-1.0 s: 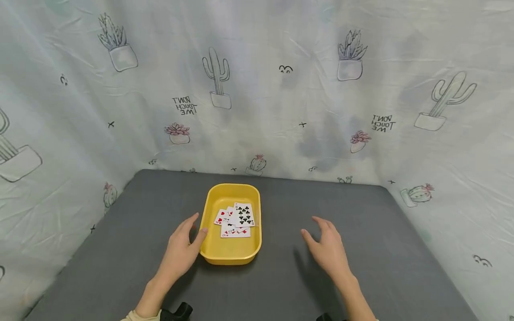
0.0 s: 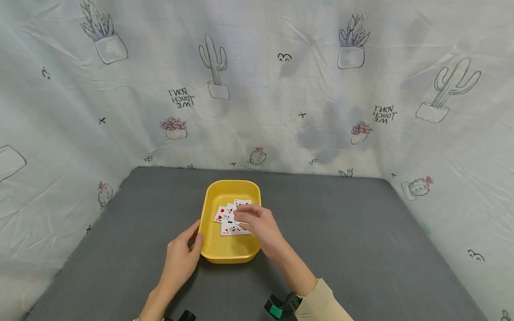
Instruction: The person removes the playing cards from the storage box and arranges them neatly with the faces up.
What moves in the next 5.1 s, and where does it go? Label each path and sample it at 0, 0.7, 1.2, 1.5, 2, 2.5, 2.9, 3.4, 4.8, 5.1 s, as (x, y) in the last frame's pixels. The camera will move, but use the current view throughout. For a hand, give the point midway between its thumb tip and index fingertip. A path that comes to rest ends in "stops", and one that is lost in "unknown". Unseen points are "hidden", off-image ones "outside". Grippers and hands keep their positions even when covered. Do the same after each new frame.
ten of clubs card: (243, 204) (242, 206) (234, 214) (231, 216) (222, 220) (218, 217) (216, 206) (214, 208) (214, 204) (221, 214)
ace of clubs card: hidden hidden hidden hidden (234, 213) (232, 210) (230, 201) (229, 204) hidden hidden
left hand: (197, 229) (198, 228) (198, 229) (198, 229) (197, 229) (198, 229) (196, 218) stops
right hand: (233, 213) (223, 218) (232, 208) (235, 205) (234, 206) (232, 206) (230, 199) (228, 201) (224, 211) (226, 210)

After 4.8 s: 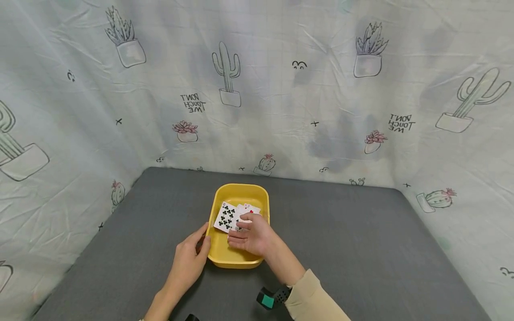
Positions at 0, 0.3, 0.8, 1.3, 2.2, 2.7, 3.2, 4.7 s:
ten of clubs card: (226, 217) (233, 228) (236, 231) (226, 246) (226, 249) (228, 249) (234, 247) (288, 223)
right hand: (235, 223) (237, 222) (244, 214) (242, 215) (232, 224) (228, 231) (225, 235) (286, 217)

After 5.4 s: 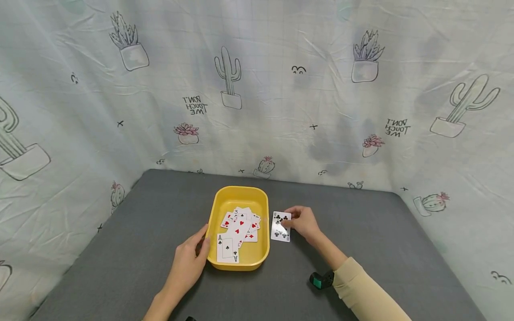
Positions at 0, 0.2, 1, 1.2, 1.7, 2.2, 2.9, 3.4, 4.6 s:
right hand: (281, 221) (281, 221) (280, 222) (280, 222) (283, 212) (241, 228) (231, 232) (228, 234) (225, 244)

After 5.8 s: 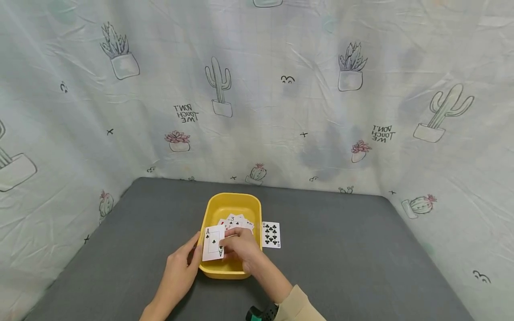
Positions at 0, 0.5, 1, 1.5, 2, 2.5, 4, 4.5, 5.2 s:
ace of clubs card: (214, 243) (237, 222) (296, 220) (293, 233) stops
three of hearts card: (225, 240) (225, 240) (225, 240) (225, 240) (225, 240) (225, 240) (225, 240) (225, 240) (218, 250)
three of spades card: (235, 222) (235, 222) (235, 222) (235, 222) (235, 222) (235, 222) (235, 222) (235, 222) (223, 230)
right hand: (218, 241) (243, 222) (301, 221) (298, 234) (298, 237) (298, 238) (237, 230) (229, 232) (226, 235)

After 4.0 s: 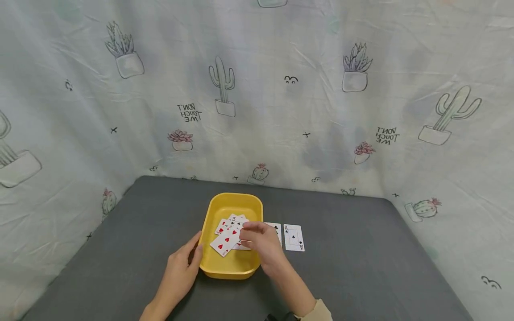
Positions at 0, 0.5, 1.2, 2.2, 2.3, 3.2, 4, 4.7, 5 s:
three of hearts card: (226, 240) (226, 240) (219, 250) (215, 249) (215, 248) (215, 247) (214, 239) (224, 225) (252, 224)
three of spades card: (235, 222) (235, 222) (224, 230) (221, 229) stops
right hand: (238, 230) (230, 232) (227, 235) (226, 240) (222, 241) (218, 245) (219, 238) (230, 226) (258, 223)

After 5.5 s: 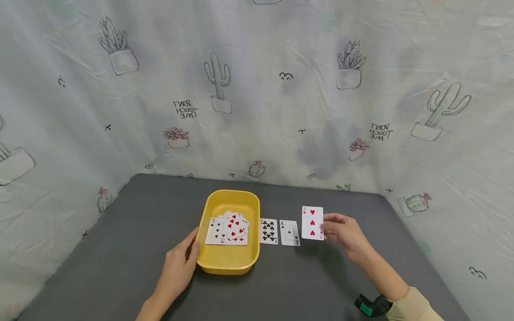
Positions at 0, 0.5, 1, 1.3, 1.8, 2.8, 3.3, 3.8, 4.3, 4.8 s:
three of hearts card: (312, 223) (317, 229) (313, 233) (313, 233) (312, 234) (310, 238) stops
right hand: (318, 223) (322, 230) (320, 236) (321, 236) (321, 236) (289, 224) (231, 224) (228, 223) (225, 227) (225, 226)

